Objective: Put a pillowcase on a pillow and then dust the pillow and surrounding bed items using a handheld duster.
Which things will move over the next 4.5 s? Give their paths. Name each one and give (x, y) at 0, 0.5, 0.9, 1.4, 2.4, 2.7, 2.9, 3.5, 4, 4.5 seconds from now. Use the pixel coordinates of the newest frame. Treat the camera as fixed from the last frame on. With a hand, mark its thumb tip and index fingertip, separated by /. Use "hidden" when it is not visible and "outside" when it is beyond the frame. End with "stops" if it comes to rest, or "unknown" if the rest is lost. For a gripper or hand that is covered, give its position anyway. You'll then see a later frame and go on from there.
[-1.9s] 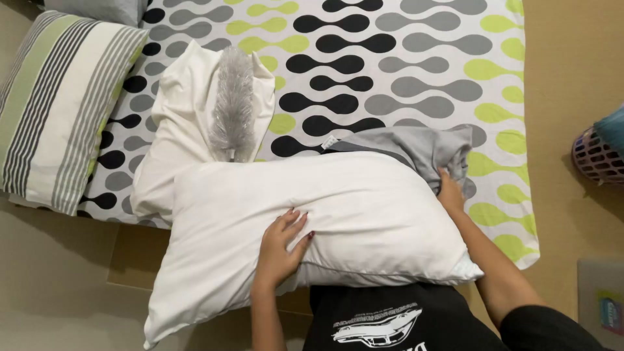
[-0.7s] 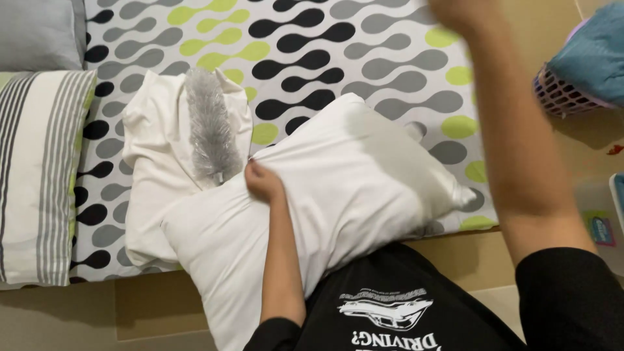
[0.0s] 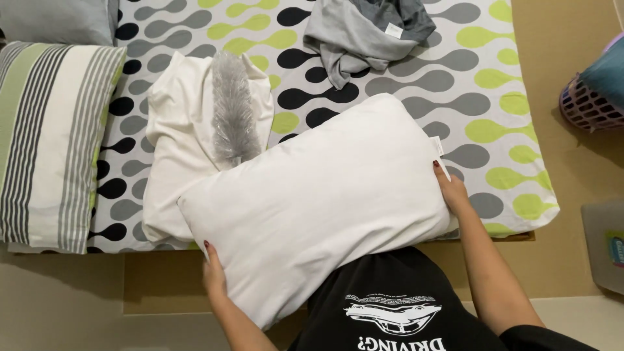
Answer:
white pillow: (317, 195) (318, 197) (357, 151) (372, 154) (396, 147) stops
gray fluffy duster: (233, 109) (233, 109) (233, 109) (233, 109) (188, 134) (255, 97) (440, 107) (389, 125) (305, 185) (271, 258)
left hand: (211, 243)/(203, 252) (199, 239)/(204, 246) (224, 218)/(218, 211) (279, 215)/(256, 204) (262, 225)/(269, 227) (319, 243)/(324, 241) (339, 254)/(339, 254) (335, 234)/(335, 225) (279, 240)/(280, 236) (287, 254)/(288, 251)
right hand: (436, 164)/(443, 176) (472, 179)/(464, 190) (542, 167)/(534, 178) (366, 231)/(379, 214) (331, 243)/(325, 238) (339, 189)/(325, 182) (393, 174)/(381, 168) (388, 192)/(397, 169) (382, 215)/(367, 192) (358, 243)/(335, 225)

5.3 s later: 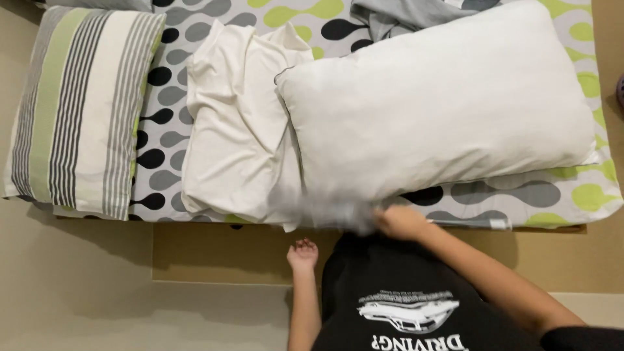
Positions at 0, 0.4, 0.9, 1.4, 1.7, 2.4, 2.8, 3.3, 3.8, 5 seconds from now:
gray fluffy duster: (325, 210) (381, 101) (518, 116) (588, 191) (523, 116) outside (373, 171) outside (324, 80) (353, 104)
left hand: (291, 242)/(298, 239) (280, 218)/(288, 223) (334, 158)/(315, 143) (359, 150)/(349, 127) (356, 151)/(347, 125) (356, 158)/(343, 134) (347, 158)/(335, 139) (357, 160)/(331, 139) (378, 176)/(345, 147) (369, 208)/(348, 169)
right hand: (379, 225)/(383, 220) (428, 171)/(428, 168) (487, 192)/(489, 191) (524, 230)/(518, 243) (472, 200)/(474, 201) (576, 142)/(588, 136) (437, 163)/(422, 157) outside (375, 125)/(359, 105) (406, 156)/(389, 131)

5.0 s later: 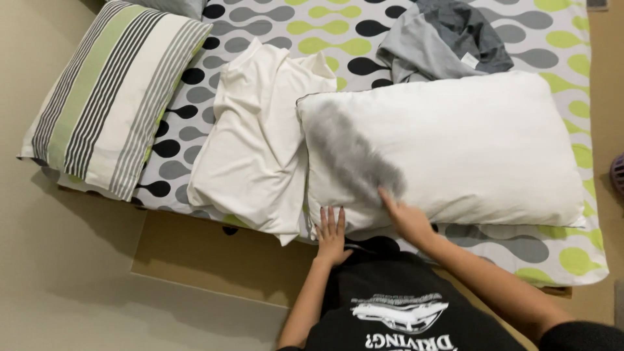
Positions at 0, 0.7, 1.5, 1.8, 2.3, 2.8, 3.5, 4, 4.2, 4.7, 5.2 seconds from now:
gray fluffy duster: (355, 154) (339, 244) (321, 200) (335, 249) (326, 242) (329, 245) (344, 209) (455, 140) (355, 198) (462, 149) (569, 161)
left hand: (350, 252)/(338, 211) (309, 221)/(305, 217) (300, 216)/(289, 195) (302, 199)/(277, 180) (297, 202)/(266, 191) (302, 205)/(273, 192) (312, 208)/(283, 200) (347, 202)/(318, 182) (358, 199)/(331, 178) stops
right hand: (393, 212)/(382, 187) (393, 242)/(373, 230) (385, 241)/(375, 224) (388, 249)/(371, 237) (381, 257)/(369, 240) (383, 250)/(366, 235) (403, 251)/(398, 233) (449, 216)/(452, 205) (418, 232)/(422, 208) (468, 226)/(474, 213) (545, 210)/(561, 203)

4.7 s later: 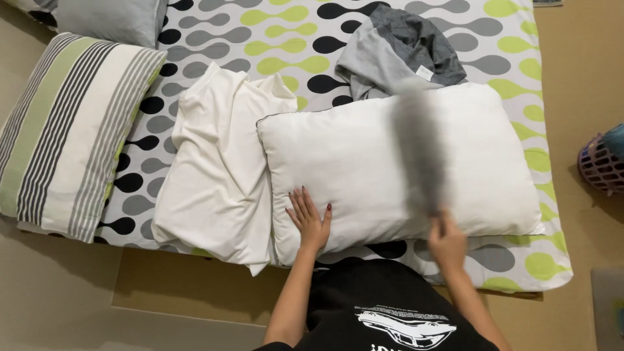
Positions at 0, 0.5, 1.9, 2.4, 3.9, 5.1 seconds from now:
white pillow: (395, 171) (395, 171) (395, 171) (395, 171) (415, 182) (382, 174)
gray fluffy duster: (419, 148) (517, 148) (312, 189) (447, 138) (485, 163) (415, 182)
left hand: (330, 208)/(302, 190) (330, 207)/(302, 189) (334, 218)/(311, 201) (338, 220)/(315, 194) (289, 223)/(294, 216) (262, 211)/(287, 210)
right hand: (435, 222)/(438, 208) (503, 197)/(517, 188) (372, 204)/(364, 190) (444, 206)/(450, 189) (471, 233)/(475, 230) (427, 248)/(427, 250)

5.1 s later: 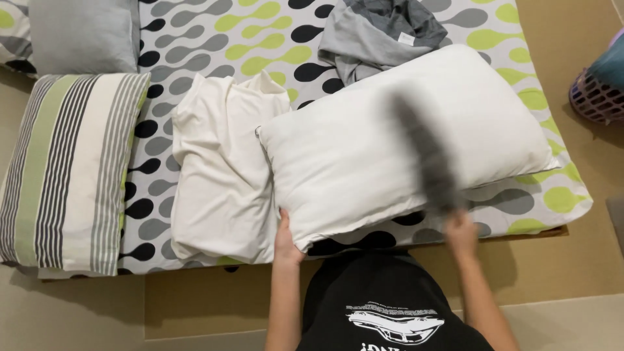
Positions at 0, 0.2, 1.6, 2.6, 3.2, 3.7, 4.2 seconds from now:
gray fluffy duster: (426, 151) (532, 149) (444, 142) (581, 153) (571, 164) (493, 130) (547, 136)
left hand: (283, 209)/(307, 204) (287, 218)/(305, 215) (354, 193)/(318, 176) (354, 179)/(314, 163) (414, 188)/(365, 140) (413, 186)/(365, 138) (396, 171)/(402, 148)
right hand: (451, 213)/(451, 216) (510, 200)/(507, 211) (472, 189)/(475, 196) (548, 195)/(545, 205) (563, 191)/(557, 207) (521, 186)/(517, 194) (525, 176)/(524, 188)

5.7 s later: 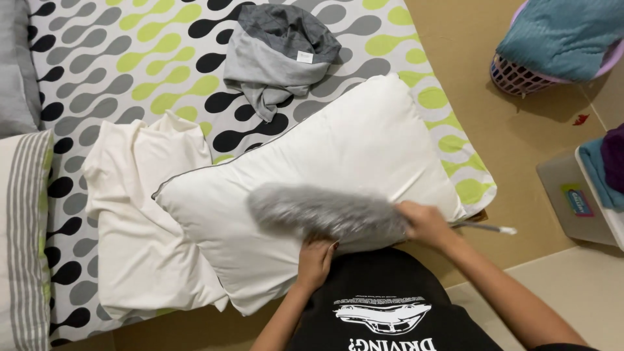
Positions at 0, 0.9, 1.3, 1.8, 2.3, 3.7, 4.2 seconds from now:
white pillow: (312, 185) (296, 201) (306, 200) (304, 180) stops
gray fluffy duster: (327, 214) (335, 147) (391, 112) (277, 178) (266, 244) (249, 265) (288, 279)
left hand: (335, 245)/(343, 232) (332, 238)/(339, 226) (346, 238)/(353, 220) (318, 253)/(310, 237) (266, 264)/(264, 267) (268, 303)/(271, 299) (259, 286)/(270, 277)
right hand: (409, 217)/(400, 201) (392, 177)/(382, 153) (405, 177)/(406, 155) (344, 212)/(336, 194) (337, 239)/(311, 226) (311, 250)/(286, 240) (337, 265)/(338, 260)

